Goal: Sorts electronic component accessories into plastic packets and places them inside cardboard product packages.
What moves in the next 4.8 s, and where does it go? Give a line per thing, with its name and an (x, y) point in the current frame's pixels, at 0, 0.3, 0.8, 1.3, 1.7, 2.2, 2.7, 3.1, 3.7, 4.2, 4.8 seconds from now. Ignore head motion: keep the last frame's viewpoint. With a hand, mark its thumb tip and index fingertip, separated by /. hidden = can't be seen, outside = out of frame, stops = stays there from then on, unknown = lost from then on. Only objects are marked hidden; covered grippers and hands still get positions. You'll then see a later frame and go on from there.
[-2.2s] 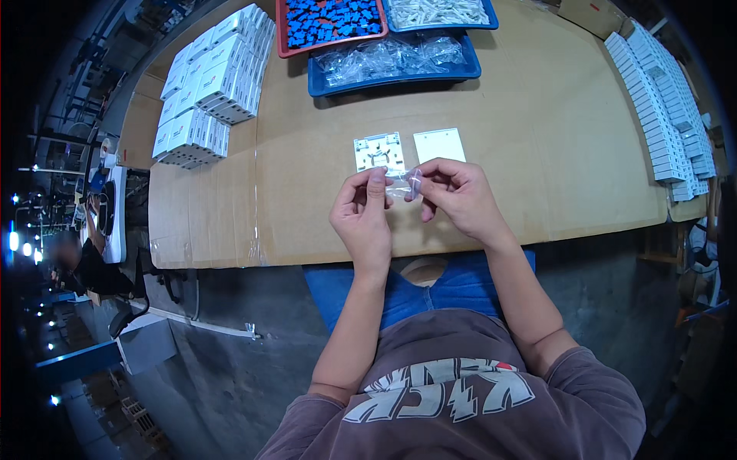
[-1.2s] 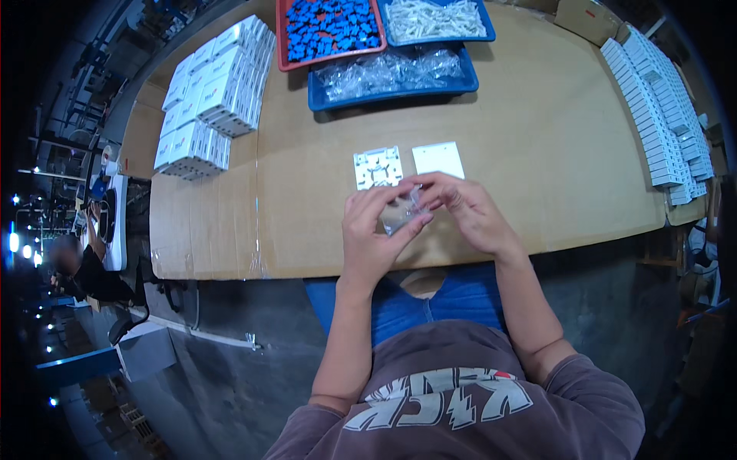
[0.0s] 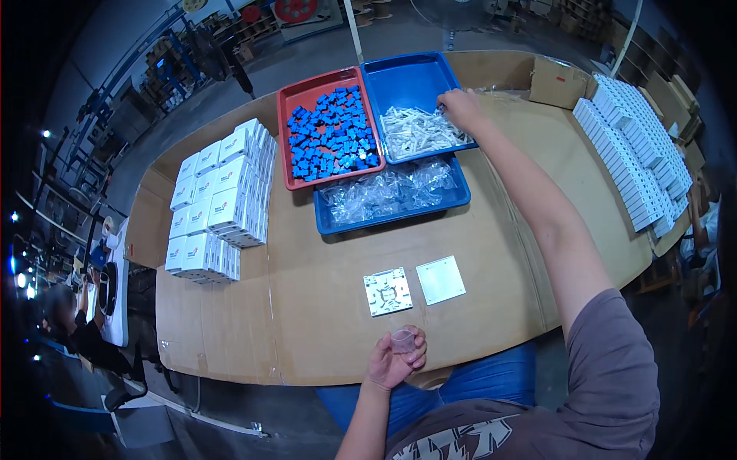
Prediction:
small clear zip bag: (403, 340) (406, 339) (404, 342) (413, 332) (421, 334) (420, 342) (412, 343) (408, 333) (409, 335) (411, 336) (413, 331)
small metal screw: hidden hidden (430, 100) (422, 301) (424, 323) hidden hidden hidden hidden hidden hidden
white plastic wall plug: hidden hidden hidden hidden hidden hidden hidden hidden hidden (432, 101) (425, 320)
left hand: (383, 333)/(415, 333) (385, 332)/(416, 332) (383, 333)/(414, 332) (391, 320)/(426, 321) (404, 319)/(432, 320) (407, 325)/(429, 327) (397, 328)/(424, 327) (386, 324)/(420, 316) (391, 332)/(417, 327) (395, 331)/(421, 325) (395, 322)/(426, 323)
right hand: (447, 107)/(440, 106) (441, 108)/(436, 108) (440, 95)/(434, 93) (429, 298)/(427, 296) (434, 318)/(430, 313) (427, 336)/(423, 339) (415, 345)/(412, 344) (445, 161)/(442, 165) (452, 98)/(445, 96) (439, 99)/(427, 96) (434, 317)/(432, 311)

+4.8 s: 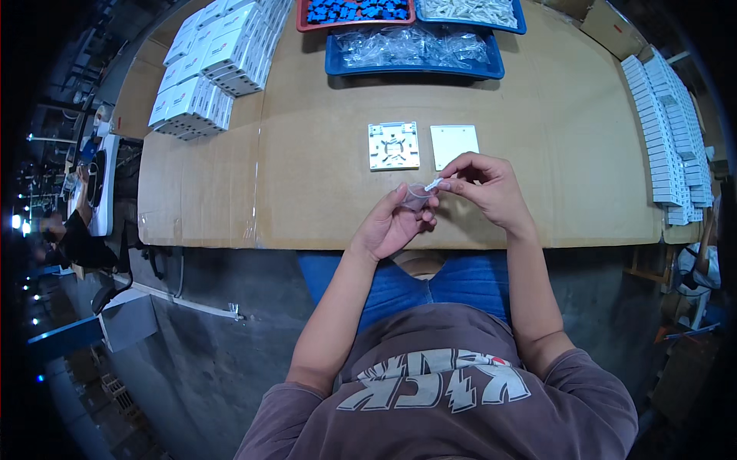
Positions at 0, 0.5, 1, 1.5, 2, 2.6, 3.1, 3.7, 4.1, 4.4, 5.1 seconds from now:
small clear zip bag: (416, 197) (418, 202) (412, 202) (412, 212) (415, 201) (417, 201) (413, 203) (417, 199) stops
white plastic wall plug: (433, 184) (415, 198) (409, 207) (411, 209) (413, 210) (414, 210) (412, 210) (413, 209) (413, 205) hidden hidden
small metal screw: hidden hidden hidden hidden hidden hidden outside (429, 179) hidden hidden hidden
right hand: (445, 182)/(443, 175) (428, 194)/(421, 189) (415, 192)/(413, 193) (411, 205)/(421, 214) (490, 1)/outside outside outside (440, 177)/(437, 171) (425, 186)/(419, 188) (416, 203)/(419, 205) outside

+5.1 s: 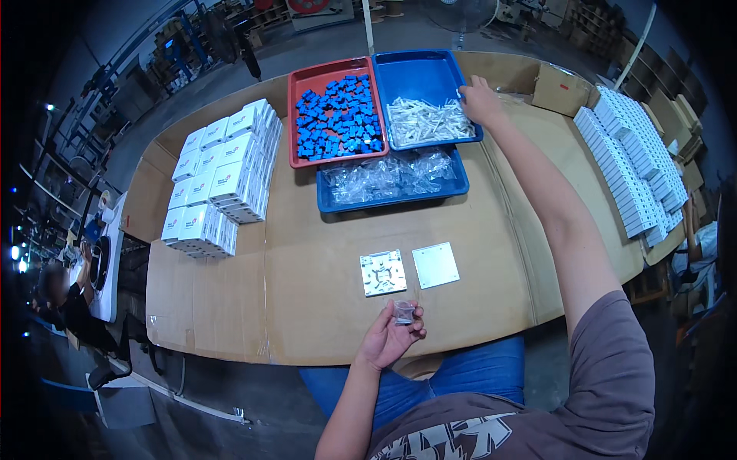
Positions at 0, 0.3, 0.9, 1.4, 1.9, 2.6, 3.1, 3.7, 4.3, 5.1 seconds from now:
white plastic wall plug: hidden hidden (450, 83) (441, 221) (424, 297) hidden hidden hidden hidden hidden
right hand: (466, 100)/(464, 97) (458, 97)/(460, 94) (453, 91)/(458, 90) (448, 226)/(447, 222) (431, 294)/(422, 288) (412, 318)/(408, 313) (408, 329)/(408, 329) (448, 123)/(449, 130) (437, 122)/(447, 124) (437, 119)/(441, 124)

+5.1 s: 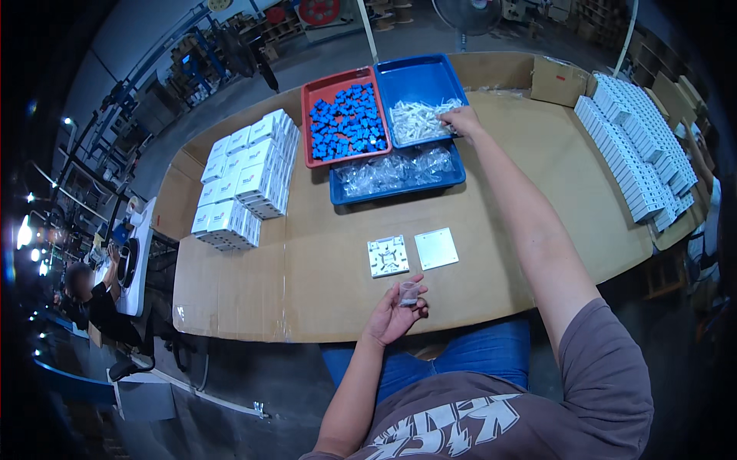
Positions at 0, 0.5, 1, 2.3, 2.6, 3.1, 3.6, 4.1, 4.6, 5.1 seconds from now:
small clear zip bag: (408, 293) (406, 295) (414, 257) (411, 266) (415, 270) (412, 255) (408, 242) (391, 248) stops
thin clear splice sleeve: (443, 118) (446, 81) (476, 164) (412, 259) hidden hidden hidden hidden (391, 258) (391, 261)
left hand: (394, 283)/(420, 276) (393, 285)/(418, 279) (404, 256)/(415, 247) (395, 253)/(415, 249) (399, 252)/(422, 254) (414, 254)/(422, 253) (413, 250)/(413, 246) (376, 251)/(374, 244) (377, 254)/(374, 246) (372, 256)/(371, 249)
right hand: (437, 118)/(441, 123) (454, 80)/(450, 79) (487, 162)/(490, 144) (417, 256)/(414, 254) (423, 268)/(424, 262) (426, 254)/(425, 248) (414, 239)/(410, 215) (397, 241)/(394, 235) stops

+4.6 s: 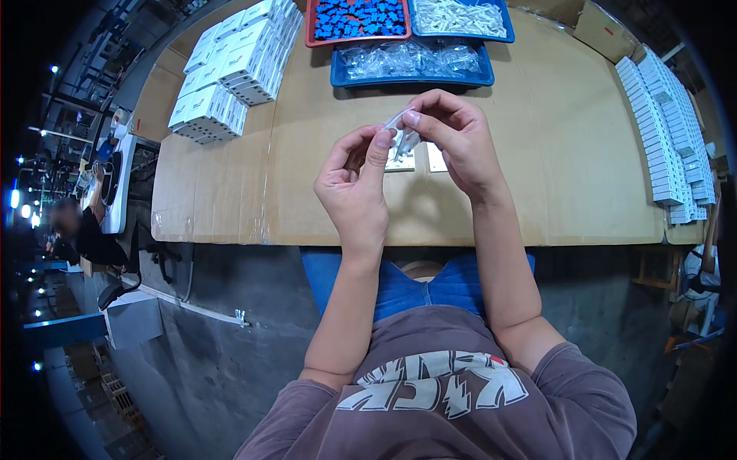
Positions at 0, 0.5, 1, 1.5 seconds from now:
right hand: (411, 117)/(407, 111) (406, 119)/(402, 113) (399, 120)/(398, 115) (394, 129)/(390, 124)

